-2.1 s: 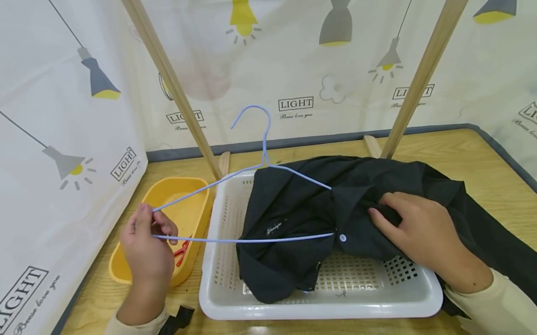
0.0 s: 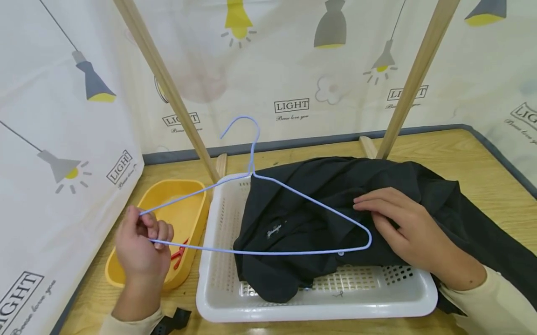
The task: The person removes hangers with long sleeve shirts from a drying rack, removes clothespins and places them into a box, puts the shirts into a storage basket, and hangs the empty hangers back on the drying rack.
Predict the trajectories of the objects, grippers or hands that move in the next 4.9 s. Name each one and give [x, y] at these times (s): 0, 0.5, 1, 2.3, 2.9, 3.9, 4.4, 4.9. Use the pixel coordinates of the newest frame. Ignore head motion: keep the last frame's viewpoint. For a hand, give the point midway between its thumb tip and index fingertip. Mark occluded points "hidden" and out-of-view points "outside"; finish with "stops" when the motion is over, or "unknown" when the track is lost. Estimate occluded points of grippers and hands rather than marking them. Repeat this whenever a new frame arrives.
light blue wire hanger: [253, 207] [266, 201] [285, 188] [336, 130] [393, 64] [399, 59] [412, 55] [413, 47]
left hand: [147, 212] [153, 210] [179, 210] [239, 231] stops
right hand: [360, 210] [361, 217] [391, 204] [421, 177] [481, 135] [483, 117] [484, 129] [426, 174]

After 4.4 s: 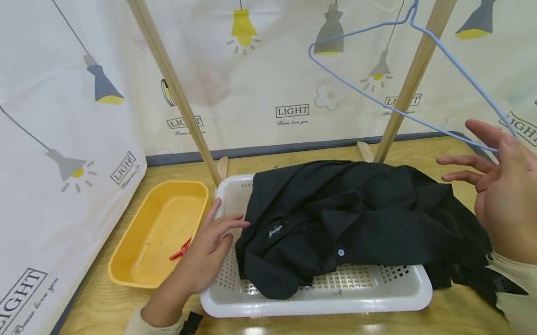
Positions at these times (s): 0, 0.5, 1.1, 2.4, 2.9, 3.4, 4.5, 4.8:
black long sleeve shirt: [352, 221] [352, 221] [352, 221] [344, 220] stops
right hand: [472, 134] [421, 177] [401, 198] [397, 215] [397, 207] [410, 191] [393, 209] [387, 219]

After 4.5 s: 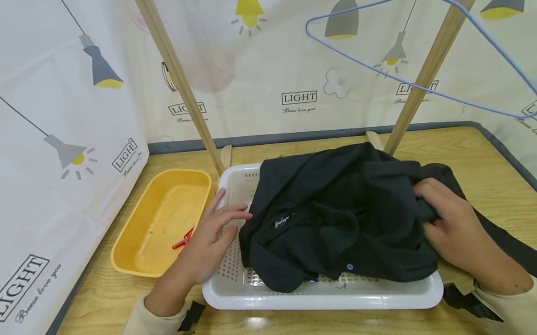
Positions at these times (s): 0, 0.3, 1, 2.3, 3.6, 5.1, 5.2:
right hand: [404, 204] [398, 215] [379, 226] [361, 240] [354, 257] [390, 193] [389, 189]

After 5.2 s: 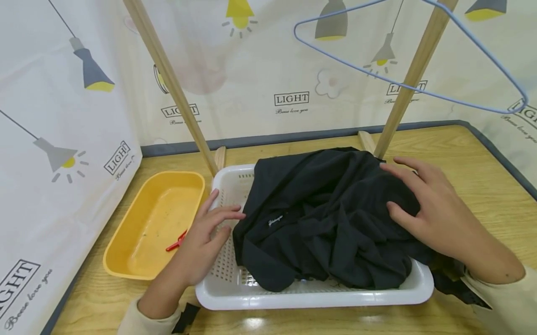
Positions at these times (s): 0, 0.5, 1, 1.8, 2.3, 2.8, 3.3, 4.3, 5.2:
right hand: [379, 186] [377, 180] [374, 183] [388, 191] [392, 189] [388, 187] [377, 190] [355, 211] [344, 238]

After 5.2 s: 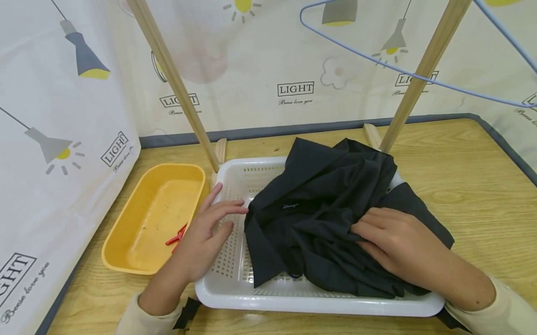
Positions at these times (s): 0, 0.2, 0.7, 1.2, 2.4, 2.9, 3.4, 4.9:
black long sleeve shirt: [339, 217] [341, 217] [339, 220] [339, 220] [335, 222] [336, 223] [336, 223] [325, 221]
right hand: [350, 237] [347, 244] [340, 270] [338, 261] [358, 217] [381, 200] [387, 199] [346, 235]

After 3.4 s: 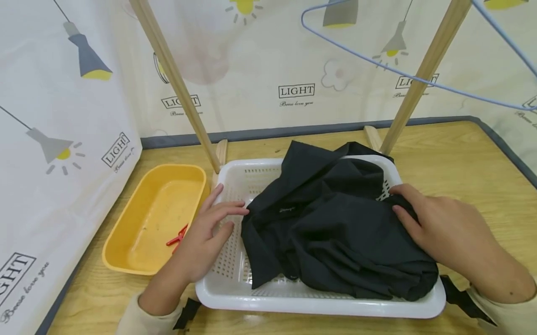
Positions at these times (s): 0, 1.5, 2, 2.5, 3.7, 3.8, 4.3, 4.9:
black long sleeve shirt: [336, 224] [326, 222] [327, 223] [326, 221] [323, 227] stops
left hand: [241, 214] [245, 217] [272, 194] [294, 161] [283, 194] [281, 196] [278, 206] [267, 238]
right hand: [388, 200] [347, 237] [347, 235] [347, 236] [346, 236] [346, 236] [351, 230] [351, 230]

